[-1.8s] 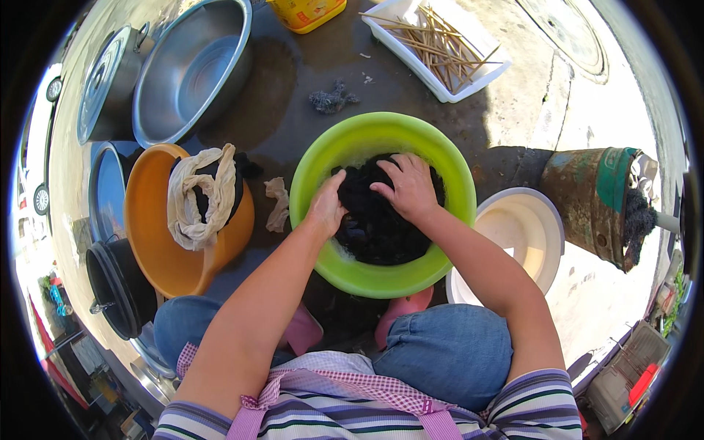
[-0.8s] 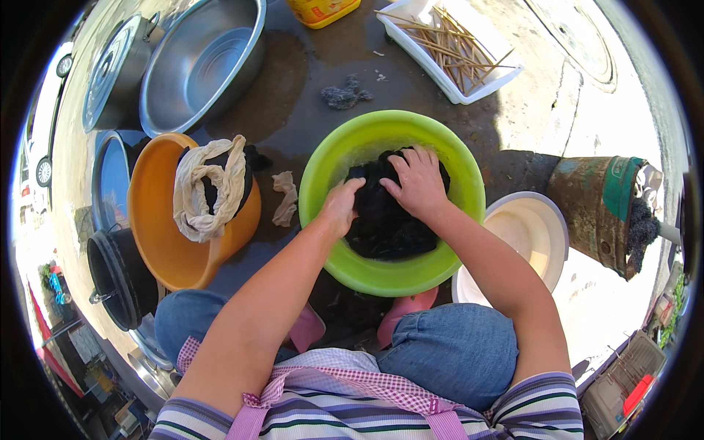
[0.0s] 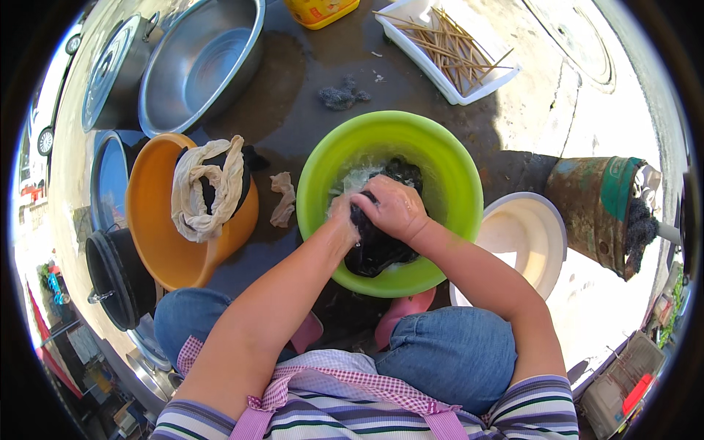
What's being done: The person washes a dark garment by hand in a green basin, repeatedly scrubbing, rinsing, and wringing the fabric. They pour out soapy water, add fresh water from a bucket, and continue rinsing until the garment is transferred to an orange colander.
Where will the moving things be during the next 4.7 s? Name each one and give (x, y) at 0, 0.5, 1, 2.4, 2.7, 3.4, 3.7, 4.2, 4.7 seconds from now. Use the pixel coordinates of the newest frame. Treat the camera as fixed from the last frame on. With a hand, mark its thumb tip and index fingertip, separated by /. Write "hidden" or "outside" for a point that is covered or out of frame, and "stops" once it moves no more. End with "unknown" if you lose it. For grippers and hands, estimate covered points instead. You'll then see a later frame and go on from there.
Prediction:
black garment: (381, 225) (392, 195) (378, 204) (374, 213) (377, 194) (393, 195) (381, 202) (384, 194) (386, 205)
left hand: (354, 187)/(364, 187) (347, 173)/(339, 163) (346, 179)/(380, 190) (367, 189)/(375, 191) (347, 182)/(345, 174) (364, 181)/(376, 183) (351, 181)/(350, 173) (342, 160)/(368, 167) (359, 208)/(358, 185)
right hand: (355, 199)/(370, 195) (371, 251)/(357, 230) (364, 212)/(366, 206) (378, 187)/(387, 185) (381, 223)/(371, 195) (349, 211)/(356, 207) (381, 210)/(387, 178) (366, 222)/(356, 198) (394, 187)/(401, 170)

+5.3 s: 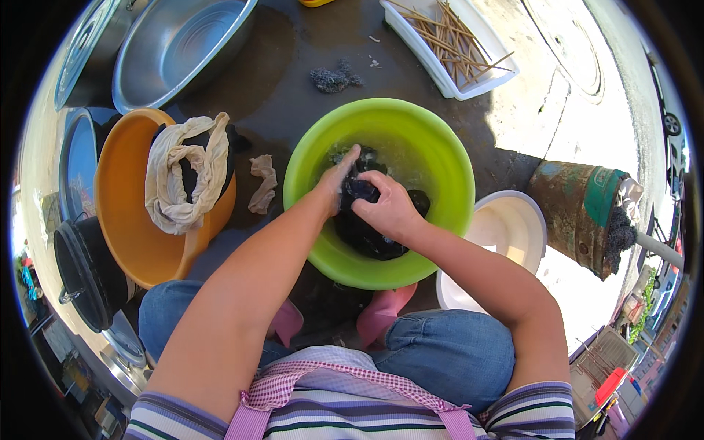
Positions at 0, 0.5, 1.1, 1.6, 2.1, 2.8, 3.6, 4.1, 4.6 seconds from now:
black garment: (372, 209) (372, 201) (356, 219) (343, 213) (357, 222) (380, 248) (432, 300) (361, 200) (363, 187)
left hand: (363, 150)/(368, 168) (363, 172)/(367, 161) (325, 212)/(323, 205) (298, 197)/(300, 186) (323, 220)/(319, 215) (328, 205)/(321, 182) (324, 164)/(335, 161) (342, 238)/(364, 210) (357, 216)/(353, 201)
right hand: (363, 199)/(367, 177) (385, 256)/(405, 213) (319, 272)/(332, 265) (376, 234)/(403, 201) (396, 202)/(394, 194) (522, 286)/(513, 272) unknown

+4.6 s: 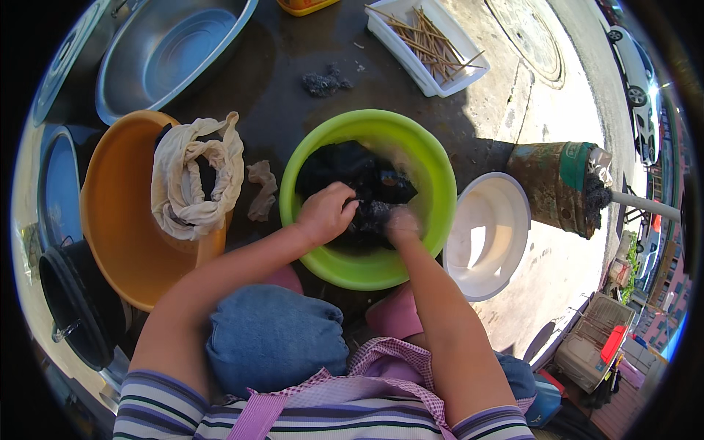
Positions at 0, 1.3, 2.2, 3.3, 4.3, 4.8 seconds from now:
black garment: (356, 185) (359, 192) (354, 192) (421, 220) (396, 225) (422, 219)
left hand: (360, 210)/(352, 197) (364, 186)/(357, 178) (349, 183)/(364, 186) (394, 216)/(383, 206) (430, 352)/(485, 305) (398, 160)/(400, 130)
right hand: (388, 225)/(394, 212) (370, 230)/(387, 196) (343, 207)/(356, 203) (516, 223)/(504, 200) (379, 218)/(380, 189) (387, 214)/(389, 152)

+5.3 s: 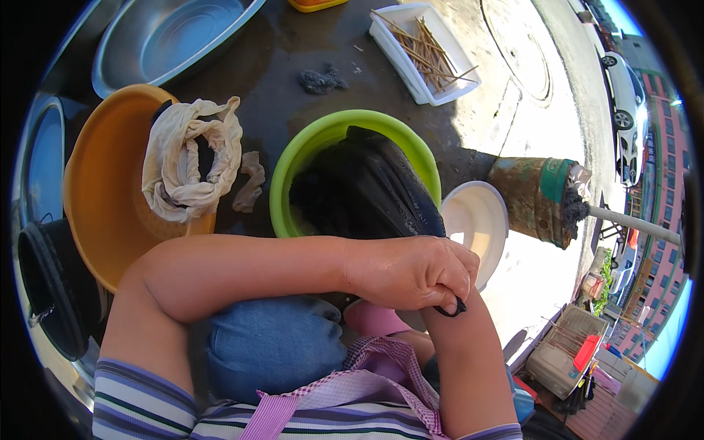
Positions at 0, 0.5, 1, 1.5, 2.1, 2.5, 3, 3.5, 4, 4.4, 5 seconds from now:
black garment: (367, 192) (414, 204) (389, 197) (401, 193) (388, 190) (356, 187) (358, 183) (353, 190) (346, 189) (345, 181) (350, 190)
left hand: (444, 299)/(449, 295) (418, 192)/(428, 160) (420, 221)/(419, 203) (392, 219)/(403, 194) (315, 147)/(317, 121) (328, 232)/(353, 195) (344, 211)/(341, 194) (363, 194)/(370, 196) (358, 194)/(355, 188) (353, 211)/(344, 190) (368, 202)/(372, 200)
right hand: (376, 203)/(383, 172) (400, 201)/(409, 180) (394, 206)/(423, 171) (393, 185)/(392, 165) (499, 235)/(499, 207) (354, 262)/(359, 216) (366, 213)/(370, 201) (372, 184)/(375, 192) (362, 212)/(380, 195) (361, 231)/(366, 214) (379, 188)/(384, 186)

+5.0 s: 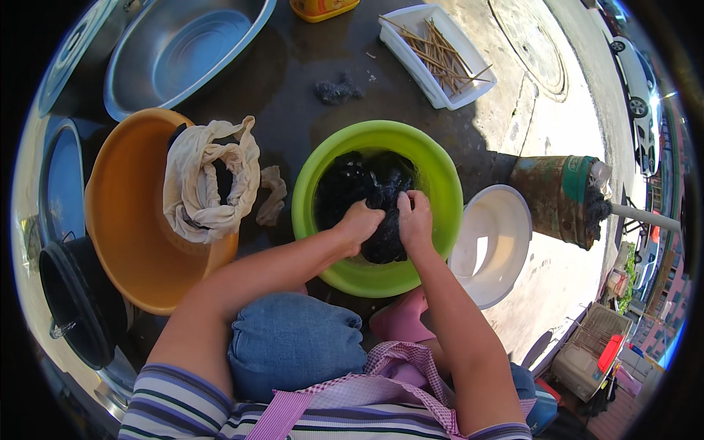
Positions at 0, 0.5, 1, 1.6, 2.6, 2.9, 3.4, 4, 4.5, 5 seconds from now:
black garment: (370, 200) (359, 208) (373, 215) (364, 215) (366, 218) (362, 211) (367, 206) (366, 214) (358, 210) (360, 206)
left hand: (388, 212)/(392, 209) (391, 271)/(390, 242) (359, 182)/(341, 173) (353, 189)/(355, 192) (349, 184)/(360, 185) (344, 169)/(342, 157) (347, 158)/(358, 168) (342, 173)/(341, 170) (341, 160)/(359, 169) (342, 169)/(342, 164)
right hand: (398, 196)/(403, 194) (376, 212)/(393, 180) (399, 210)/(404, 189) (378, 197)/(388, 178) (353, 184)/(364, 186) (369, 213)/(377, 190) (340, 228)/(351, 191) (360, 222)/(370, 194) (323, 244)/(330, 201) (364, 216)/(372, 191)

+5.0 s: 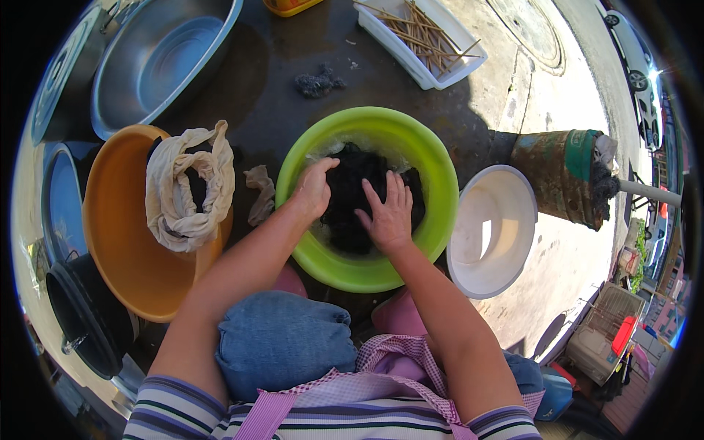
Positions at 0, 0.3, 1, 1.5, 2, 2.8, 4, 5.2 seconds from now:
black garment: (359, 198) (364, 204) (364, 203) (368, 212) (344, 202) (339, 193) (431, 222) (462, 262)
left hand: (337, 162)/(338, 157) (349, 167)/(340, 163) (349, 166)/(356, 150) (348, 182)/(335, 180) (341, 173)/(354, 180) (330, 164)/(347, 175) (318, 152)/(335, 141) (393, 213)/(407, 161)
right hand: (363, 208)/(369, 182) (375, 195)/(383, 177) (393, 213)/(400, 212) (389, 183)/(395, 178) (338, 188)/(352, 178) (322, 209)/(333, 195) (569, 244)/(562, 236) (614, 333)/(611, 312)

